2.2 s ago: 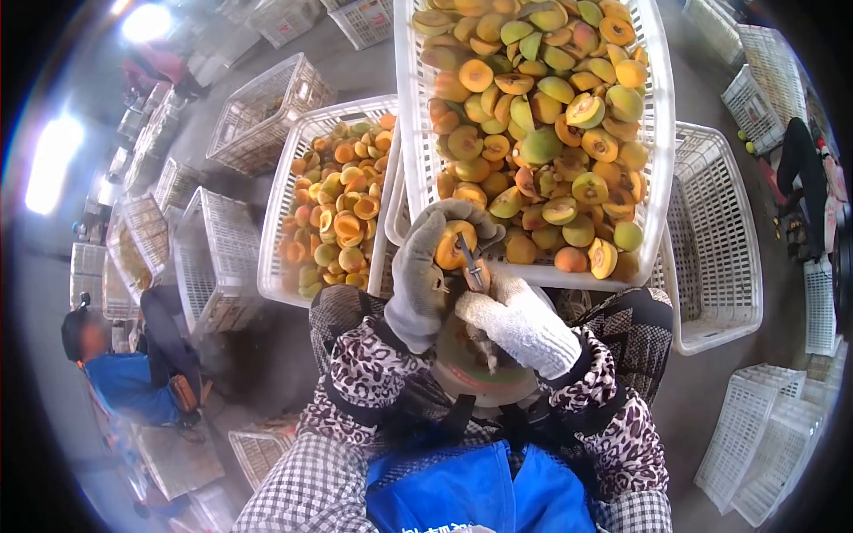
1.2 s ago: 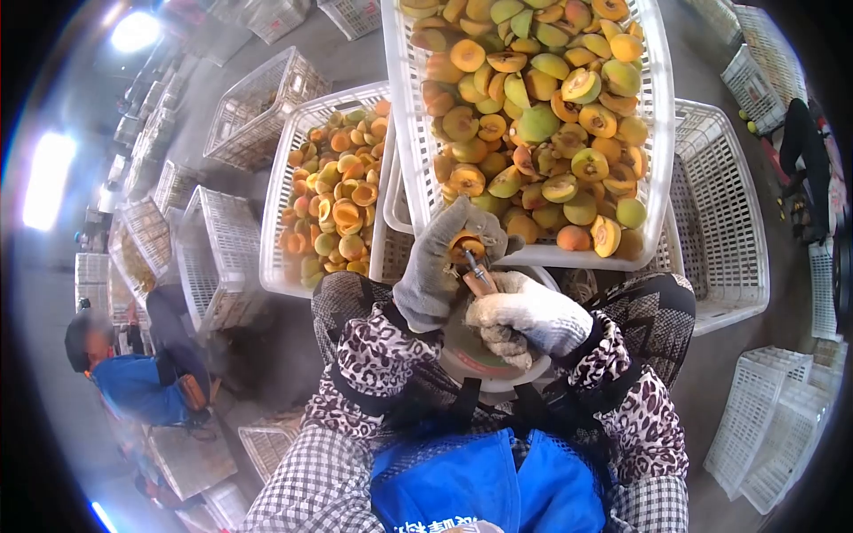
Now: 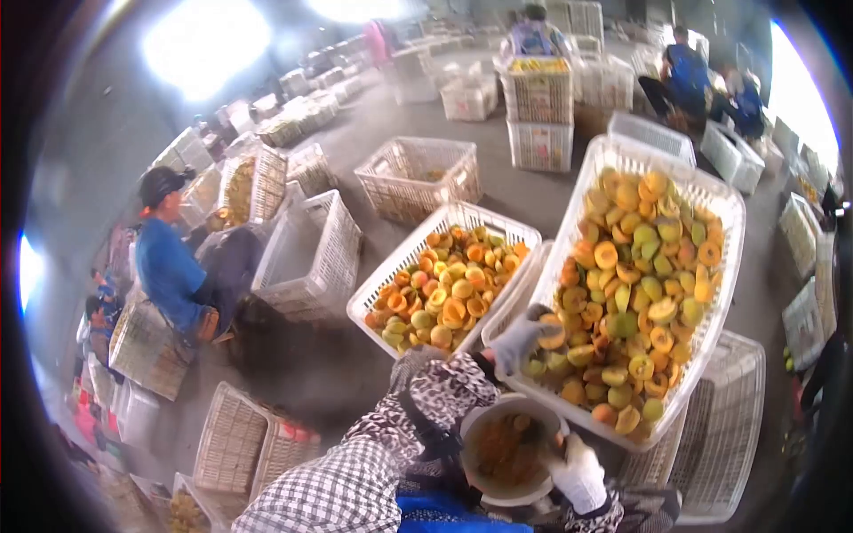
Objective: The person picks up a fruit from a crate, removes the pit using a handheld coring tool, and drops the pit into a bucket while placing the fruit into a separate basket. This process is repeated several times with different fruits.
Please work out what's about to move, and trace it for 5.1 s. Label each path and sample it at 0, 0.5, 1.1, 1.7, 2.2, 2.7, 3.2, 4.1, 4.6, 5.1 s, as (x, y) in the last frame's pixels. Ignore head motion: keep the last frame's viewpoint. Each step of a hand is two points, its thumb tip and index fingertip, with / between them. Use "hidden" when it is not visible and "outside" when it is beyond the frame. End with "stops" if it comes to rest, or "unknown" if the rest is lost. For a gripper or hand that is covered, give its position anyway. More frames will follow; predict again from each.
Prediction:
coring tool with wooden handle: (560, 441) (552, 373) (539, 385) (535, 428) (559, 470) (569, 432) (578, 380) (559, 380) (576, 383) (555, 391)
orange peach half: (550, 332) (548, 351) (545, 361) (541, 387) hidden hidden hidden hidden hidden hidden
yellow peach half: hidden hidden hidden hidden hidden hidden (540, 334) (551, 349) (574, 355) (557, 373)
left hand: (561, 330)/(564, 320) (539, 325)/(561, 332) (552, 327)/(561, 347) (556, 366)/(553, 378) (585, 364)/(594, 352) (597, 406)/(606, 378) (544, 322)/(553, 327) (548, 318)/(564, 329) (569, 344)/(580, 327) (565, 342)/(574, 353)
right hand: (546, 453)/(560, 448) (538, 392)/(551, 390) (528, 401)/(536, 401) (532, 447)/(531, 438) (556, 485)/(564, 475) (607, 396)/(601, 397) (565, 393)/(571, 389) (541, 395)/(542, 398) (562, 399)/(555, 404) (546, 408)/(545, 406)

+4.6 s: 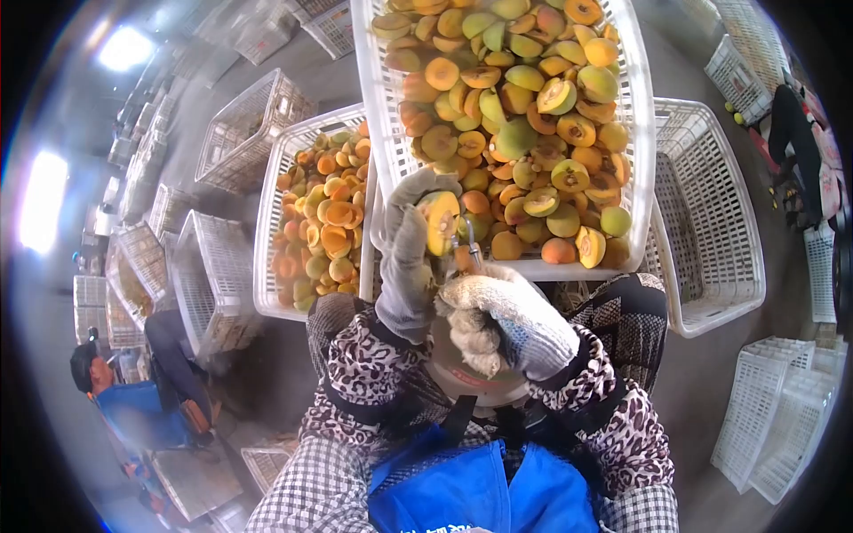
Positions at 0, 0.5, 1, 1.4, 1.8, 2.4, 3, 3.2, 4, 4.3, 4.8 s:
coring tool with wooden handle: (468, 256) (459, 272) (460, 276) (475, 276) (477, 284) (463, 300) (505, 347) (530, 343) (491, 318) (516, 295) (478, 262)
yellow peach half: (440, 221) (439, 253) (448, 248) (466, 249) (474, 254) (452, 276) hidden hidden hidden hidden hidden
left hand: (417, 213)/(429, 178) (417, 211)/(450, 213) (437, 210)/(450, 217) (454, 214)/(464, 223) (469, 225)/(474, 228) (458, 250)/(466, 259) (307, 225)/(296, 223) (400, 162)/(395, 164) (452, 140)/(449, 124) (451, 156)/(449, 141) (402, 215)/(418, 189)
right hand: (459, 290)/(456, 300) (458, 302)/(463, 294) (458, 305)/(466, 295) (473, 304)/(479, 284) (471, 318)/(470, 320) (465, 335)/(470, 335) (504, 364)/(513, 343) (538, 369)/(543, 351) (499, 346)/(512, 323) (506, 321)/(517, 294) (471, 291)/(487, 275)

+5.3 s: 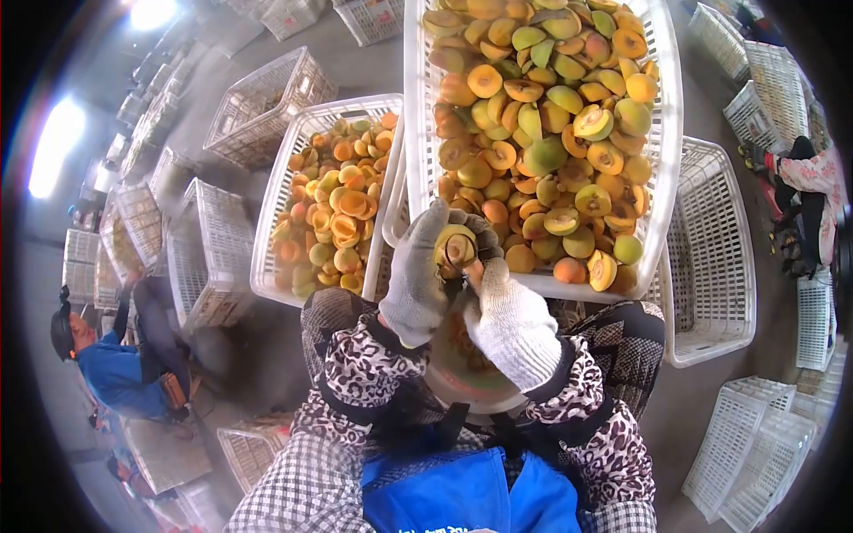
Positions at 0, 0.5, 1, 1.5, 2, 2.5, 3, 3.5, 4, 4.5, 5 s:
coring tool with wooden handle: (472, 269) (480, 288) (476, 294) (471, 302) (466, 332) (526, 364) (534, 252) (561, 265) (517, 269) (488, 277) (496, 293)
yellow-green peach half: (454, 248) (464, 256) (470, 266) (477, 275) (405, 267) hidden hidden hidden hidden hidden hidden
small orange peach half: hidden hidden hidden hidden hidden hidden hidden (496, 212) (497, 239) (480, 259) (489, 264)
left hand: (431, 208)/(467, 220) (475, 218)/(477, 231) (482, 221)/(482, 237) (488, 246)/(488, 258) (404, 235)/(413, 238) (497, 216)/(489, 210) (484, 223)/(487, 214) (492, 206)/(499, 189) (467, 233)/(487, 216) (469, 215)/(495, 235) (487, 223)/(501, 246)
right hand: (472, 299)/(486, 291) (474, 314)/(485, 306) (467, 318)/(469, 301) (469, 334)/(472, 336) (461, 357)/(463, 334) (533, 392)/(546, 360) (520, 273)/(523, 271) (543, 288)/(547, 280) (508, 288)/(527, 283) (485, 307)/(502, 298) (484, 321)/(482, 330)

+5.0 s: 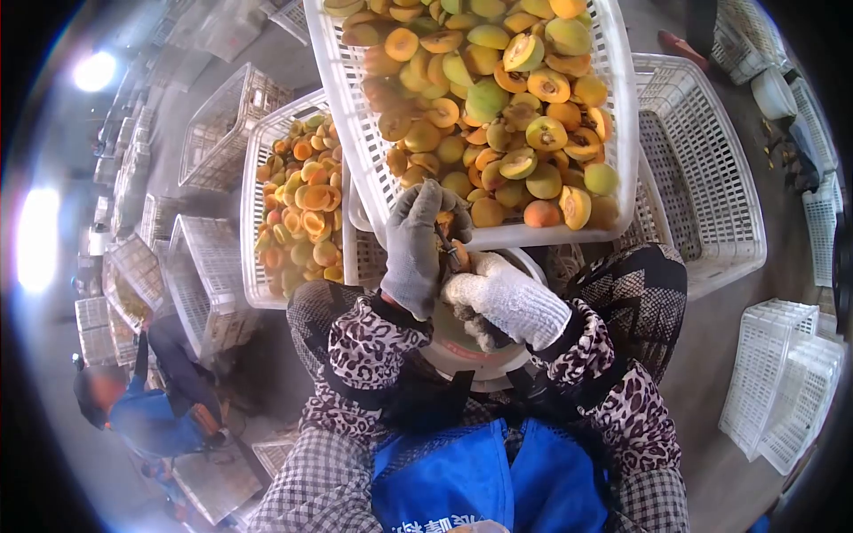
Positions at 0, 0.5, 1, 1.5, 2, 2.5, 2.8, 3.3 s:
coring tool with wooden handle: (457, 255) (463, 272) (521, 311) (516, 275) (463, 224) (442, 232) (434, 248) (441, 251)
small orange peach half: (444, 227) (453, 238) (288, 191) hidden hidden hidden hidden hidden
yellow-orange peach half: hidden hidden hidden hidden (394, 184) (401, 215) (404, 222) (425, 218)
left hand: (431, 184)/(453, 205) (460, 208)/(473, 216) (327, 201)/(314, 183) (414, 130)/(419, 113) (413, 193)/(382, 152) (364, 177)/(411, 176) (375, 174)/(415, 190) (413, 173)/(432, 191)
right hand: (449, 287)/(452, 296) (475, 305)/(461, 290) (534, 329)/(534, 314) (507, 297)/(517, 276) (455, 260)/(464, 244) (447, 255)/(463, 246) (436, 280)/(452, 269) (442, 277)/(446, 270)

